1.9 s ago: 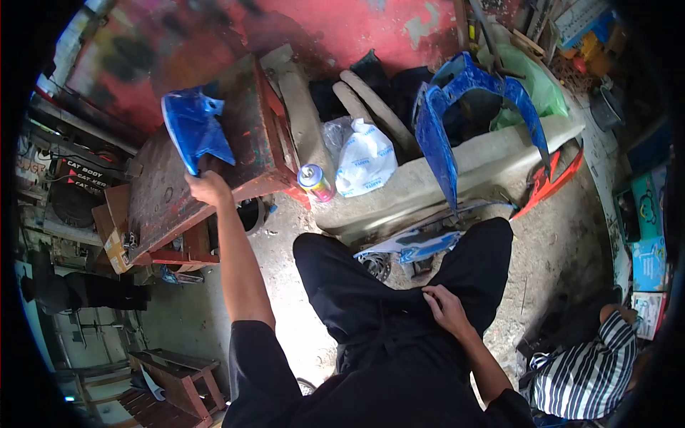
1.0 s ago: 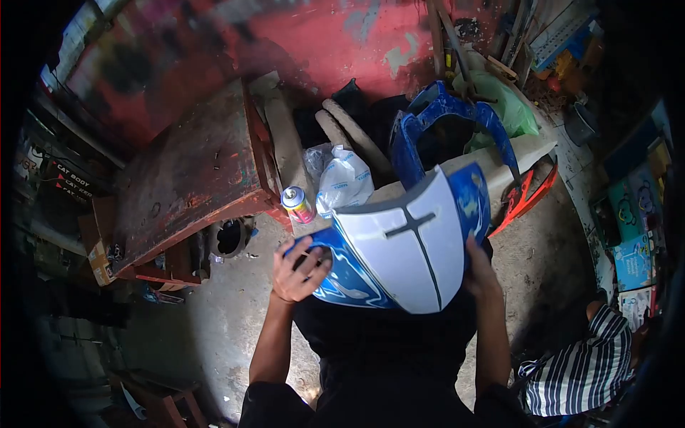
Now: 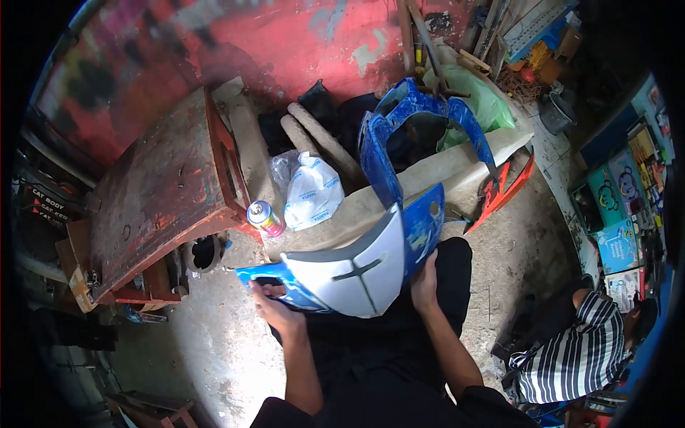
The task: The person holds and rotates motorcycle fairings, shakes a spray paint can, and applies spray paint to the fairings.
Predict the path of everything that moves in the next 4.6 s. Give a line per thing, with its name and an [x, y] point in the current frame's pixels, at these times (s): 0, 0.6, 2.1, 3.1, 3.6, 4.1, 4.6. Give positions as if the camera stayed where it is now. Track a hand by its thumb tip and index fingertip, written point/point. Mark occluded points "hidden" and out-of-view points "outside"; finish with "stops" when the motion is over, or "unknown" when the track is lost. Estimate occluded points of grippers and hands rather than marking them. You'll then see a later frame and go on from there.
blue and white handlebar fairing: [348, 270] [325, 283] [335, 267] [361, 253] [370, 243] [369, 230] [370, 235]
blue U-shaped fairing: [417, 126] [415, 123] [534, 199] [513, 114] [500, 128] [496, 127] [490, 133]
left hand: [249, 282]/[265, 293] [232, 292]/[243, 303] [240, 263]/[250, 274] [264, 237]/[272, 254] [273, 225]/[281, 238] [275, 217]/[286, 230] [282, 222]/[289, 224]
right hand: [433, 252]/[417, 238] [371, 157]/[387, 152] [511, 255]/[516, 254] [508, 141]/[514, 138] [490, 151]/[495, 145] [489, 152]/[502, 146] [448, 191]/[440, 187]

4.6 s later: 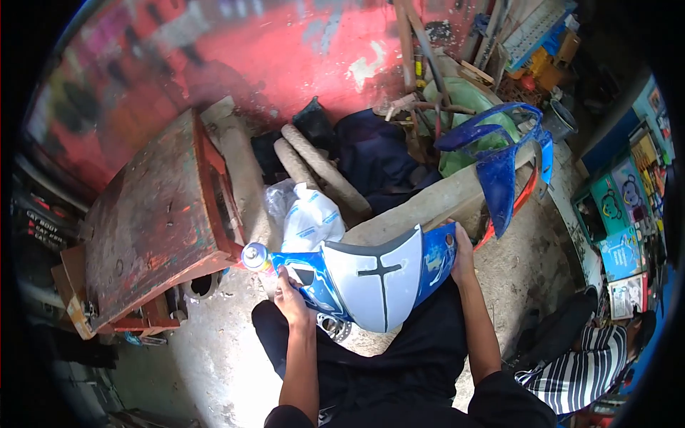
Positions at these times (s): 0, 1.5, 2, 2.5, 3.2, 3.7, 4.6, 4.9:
blue and white handlebar fairing: [375, 278] [370, 275] [359, 275] [355, 281] [343, 245] [331, 235] [335, 229] [343, 224]
rainbow spray paint can: [260, 263] [253, 271] [239, 285] [238, 285] [240, 289] [271, 292] [319, 320] [314, 330]
left hand: [279, 267]/[287, 268] [269, 266]/[235, 264] [243, 279]/[219, 288] [244, 276]/[219, 290] [246, 283]/[215, 292] [285, 290]/[245, 282] [313, 310]/[286, 293] [288, 322]/[284, 296]
right hand: [457, 227]/[448, 220] [437, 218]/[425, 228] [426, 209]/[411, 218] [415, 241]/[408, 233] [421, 207]/[400, 210] [407, 206]/[393, 215] [407, 219]/[394, 222] [412, 219]/[400, 221]

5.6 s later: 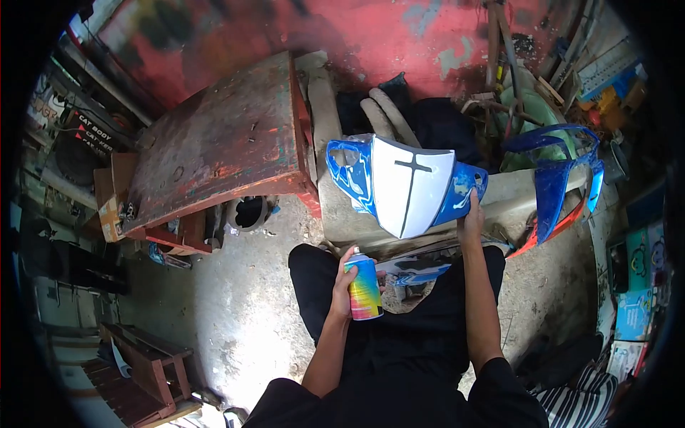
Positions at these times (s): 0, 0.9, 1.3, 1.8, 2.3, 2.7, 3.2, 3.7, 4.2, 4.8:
blue and white handlebar fairing: [409, 185] [396, 210] [394, 216] [393, 213] [394, 214] [392, 212] [391, 212] [391, 212] [392, 208] [398, 148]
rainbow spray paint can: [364, 286] [359, 304] [342, 283] [347, 296] [332, 289] [306, 284] [351, 291] [363, 306] [348, 308] [367, 309]
left hand: [354, 266]/[354, 248] [362, 291]/[347, 261] [321, 262]/[341, 247] [321, 276]/[334, 233] [310, 275]/[300, 232] [284, 270]/[302, 249] [324, 272]/[322, 226] [325, 271]/[346, 255] [331, 286]/[329, 259] [364, 287]/[349, 254]
right hand: [473, 191]/[461, 188] [467, 190]/[454, 193] [461, 196]/[448, 199] [461, 196]/[448, 199] [462, 196]/[448, 199] [461, 200]/[448, 203] [460, 193]/[451, 206] [459, 190]/[449, 202] [467, 187]/[454, 188] [486, 147]/[469, 143]

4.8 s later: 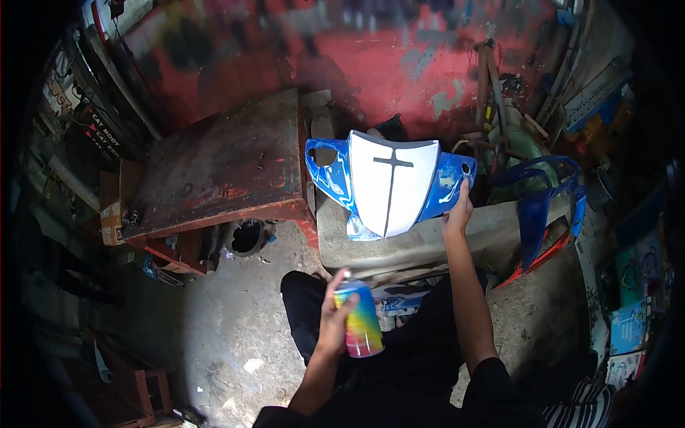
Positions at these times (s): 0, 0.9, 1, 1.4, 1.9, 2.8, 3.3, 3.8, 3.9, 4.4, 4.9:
blue and white handlebar fairing: [391, 182] [384, 178] [384, 174] [393, 169] [397, 166] [399, 165] [401, 165] [410, 168] [411, 168] [423, 162] [422, 156]
rainbow spray paint can: [360, 318] [338, 258] [350, 263] [318, 264] [323, 277] [374, 295] [360, 291] [329, 279] [349, 285] [360, 298] [342, 297]
left hand: [358, 296]/[345, 270] [362, 255]/[331, 231] [373, 261]/[348, 235] [336, 256]/[305, 239] [342, 274]/[310, 257] [393, 299]/[377, 272] [383, 294]/[362, 265] [353, 279]/[321, 253] [371, 285]/[348, 259] [385, 307]/[370, 279] [368, 300]/[346, 276]
right hand: [467, 180]/[453, 177] [466, 167]/[452, 165] [466, 166]/[451, 163] [473, 165]/[458, 163] [479, 163]/[464, 160] [481, 161]/[467, 157] [483, 160]/[469, 155] [492, 162]/[478, 157] [493, 162]/[479, 157] [503, 161]/[489, 156] [503, 159]/[489, 154]

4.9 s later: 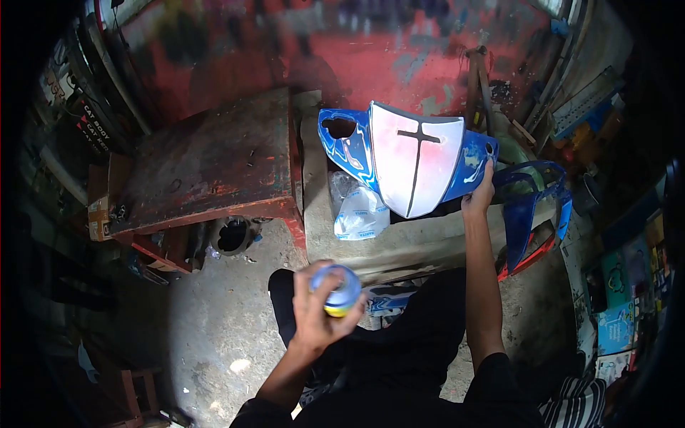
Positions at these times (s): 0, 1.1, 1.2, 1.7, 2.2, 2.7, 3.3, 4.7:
blue and white handlebar fairing: [412, 157] [406, 153] [405, 154] [410, 151] [409, 145] [406, 144] [400, 138] [395, 143]
rainbow spray paint can: [336, 291] [301, 276] [318, 276] [327, 285] [313, 275] [290, 263] [314, 275] [281, 255]
left hand: [361, 295]/[341, 270] [327, 279]/[300, 254] [341, 276]/[310, 251] [349, 291]/[333, 265] [338, 276]/[311, 252] [308, 257]/[271, 235] [337, 277]/[312, 252] [288, 237]/[243, 226]
right hand: [491, 161]/[478, 157] [483, 157]/[471, 155] [482, 157]/[471, 154] [487, 158]/[475, 153] [482, 156]/[471, 154] [479, 159]/[465, 157] [473, 162]/[459, 155] [472, 161]/[457, 155]

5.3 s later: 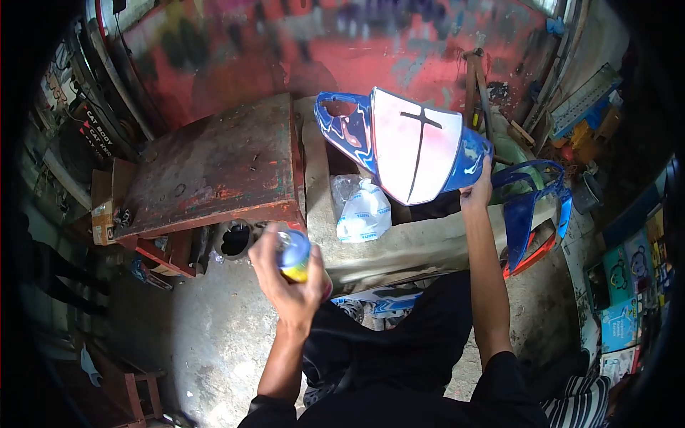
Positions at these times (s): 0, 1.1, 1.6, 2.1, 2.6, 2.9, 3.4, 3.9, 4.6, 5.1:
blue and white handlebar fairing: [409, 144] [399, 158] [393, 161] [390, 162] [381, 156] [379, 174] [389, 177] [395, 161] [397, 151] [402, 144]
rainbow spray paint can: [299, 260] [297, 246] [305, 250] [310, 245] [312, 265] [319, 267] [328, 272] [356, 255] [293, 242] [302, 245]
left hand: [312, 250]/[271, 225] [307, 224]/[265, 205] [317, 231]/[270, 209] [319, 226]/[272, 204] [328, 249]/[279, 223] [335, 255]/[298, 228] [347, 265]/[315, 235] [375, 257]/[359, 228] [305, 229]/[268, 207] [318, 234]/[284, 211]
right hand: [484, 157]/[472, 156] [485, 155]/[466, 151] [479, 156]/[464, 152] [473, 155]/[460, 152] [461, 169]/[438, 168] [452, 186]/[421, 189] [456, 189]/[428, 186] [457, 181]/[443, 176] [465, 178]/[449, 173] [469, 176]/[453, 170]

